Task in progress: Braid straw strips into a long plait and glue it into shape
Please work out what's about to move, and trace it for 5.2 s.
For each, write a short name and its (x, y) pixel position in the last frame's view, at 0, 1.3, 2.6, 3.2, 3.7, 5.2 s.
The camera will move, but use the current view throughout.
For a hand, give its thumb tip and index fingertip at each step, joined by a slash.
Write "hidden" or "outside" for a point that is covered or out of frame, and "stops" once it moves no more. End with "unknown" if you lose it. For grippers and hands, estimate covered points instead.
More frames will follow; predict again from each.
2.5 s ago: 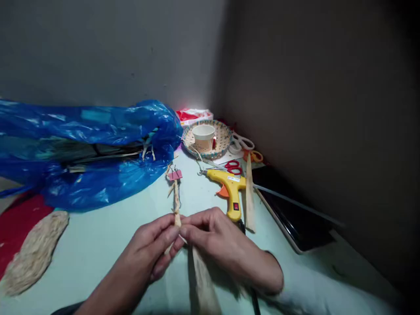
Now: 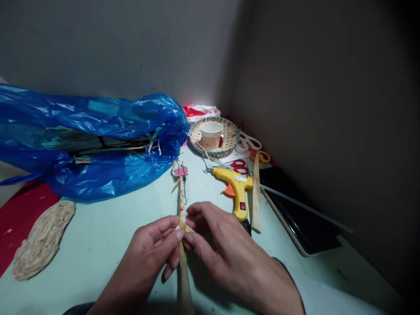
flat straw strip: (256, 194) (256, 194) (256, 194) (256, 194) (261, 165) (203, 239)
left hand: (191, 227)/(192, 231) (182, 253)/(194, 244) (192, 229)/(188, 237) (194, 230)/(189, 244) unknown
right hand: (190, 233)/(184, 227) (188, 230)/(193, 253) (196, 235)/(196, 255) (185, 214)/(185, 219) (231, 183)/(226, 185) (206, 249)/(201, 237)

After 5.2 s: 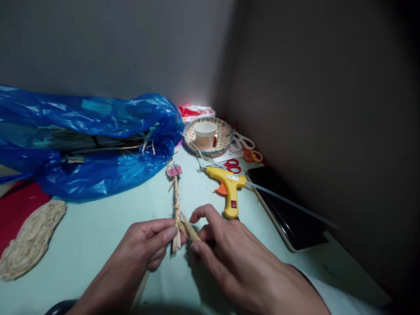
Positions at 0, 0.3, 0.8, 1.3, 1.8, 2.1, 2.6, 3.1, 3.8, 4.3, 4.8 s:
flat straw strip: (194, 236) (191, 238) (193, 229) (188, 234) (184, 240) (187, 278) (178, 285) (188, 285) (188, 280) (187, 276) (201, 275)
left hand: (184, 224)/(188, 235) (184, 225)/(188, 230) (185, 224)/(189, 231) (186, 226)/(188, 233) (189, 226)/(184, 232) (185, 225)/(184, 233) (182, 226)/(176, 246) (185, 228)/(186, 235) (185, 232)/(189, 238) (178, 229)/(179, 246) (176, 229)/(177, 244)
right hand: (194, 245)/(191, 234) (199, 238)/(204, 247) (201, 233)/(207, 241) (194, 243)/(198, 249) (192, 246)/(196, 251) (195, 238)/(195, 240) (198, 234)/(197, 244) (190, 229)/(196, 248) (181, 270)/(169, 268) (184, 227)/(181, 224) (182, 228)/(179, 226)

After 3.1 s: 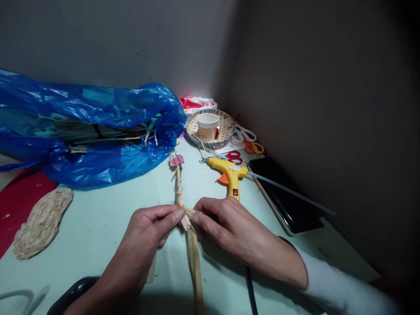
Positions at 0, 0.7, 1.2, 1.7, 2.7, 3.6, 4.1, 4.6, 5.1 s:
flat straw strip: (194, 262) (194, 258) (193, 254) (205, 253) (206, 261) (210, 277) (208, 257) (210, 259) hidden
left hand: (190, 212)/(190, 220) (190, 216)/(193, 222) (184, 213)/(184, 229) (182, 214)/(182, 227) (178, 217)/(187, 207) (174, 223)/(176, 232) unknown
right hand: (196, 213)/(201, 231) (186, 251)/(175, 250) (190, 210)/(186, 208) (187, 213)/(184, 211) (178, 214)/(180, 225) (183, 217)/(187, 223) (171, 217)/(189, 216) (177, 213)/(188, 219) (184, 224)/(182, 231)

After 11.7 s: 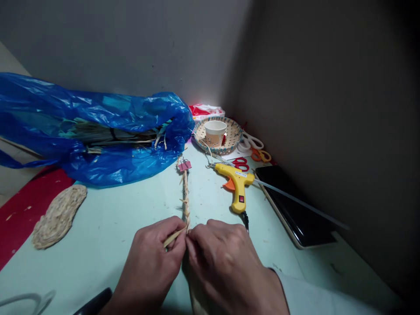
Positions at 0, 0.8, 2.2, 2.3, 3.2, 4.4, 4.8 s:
left hand: (188, 231)/(190, 247) (188, 224)/(190, 234) (193, 231)/(191, 242) (193, 231)/(192, 241) (193, 231)/(192, 247) (172, 235)/(177, 233) (185, 222)/(189, 225)
right hand: (194, 243)/(195, 256) (189, 234)/(188, 238) (192, 225)/(190, 228) (188, 230)/(191, 231) (188, 228)/(191, 234) (183, 227)/(189, 231) (182, 238)/(184, 229)

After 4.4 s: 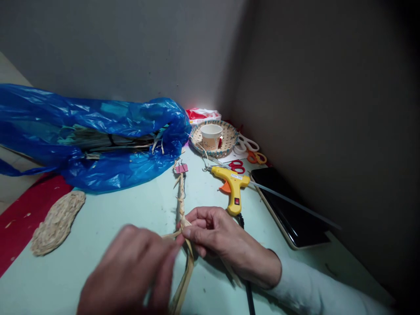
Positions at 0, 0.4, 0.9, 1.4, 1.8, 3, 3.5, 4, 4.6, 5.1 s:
left hand: (168, 238)/(173, 236) (181, 225)/(186, 228) (183, 232)/(184, 248) (185, 233)/(187, 247) (188, 234)/(188, 251) (183, 233)/(179, 236) unknown
right hand: (178, 230)/(185, 233) (178, 241)/(180, 232) (185, 253)/(181, 251) (186, 270)/(184, 281) (168, 297)/(176, 313) (182, 231)/(186, 249) (179, 231)/(185, 248) (176, 235)/(182, 246) (191, 244)/(191, 256) (176, 274)/(178, 273)

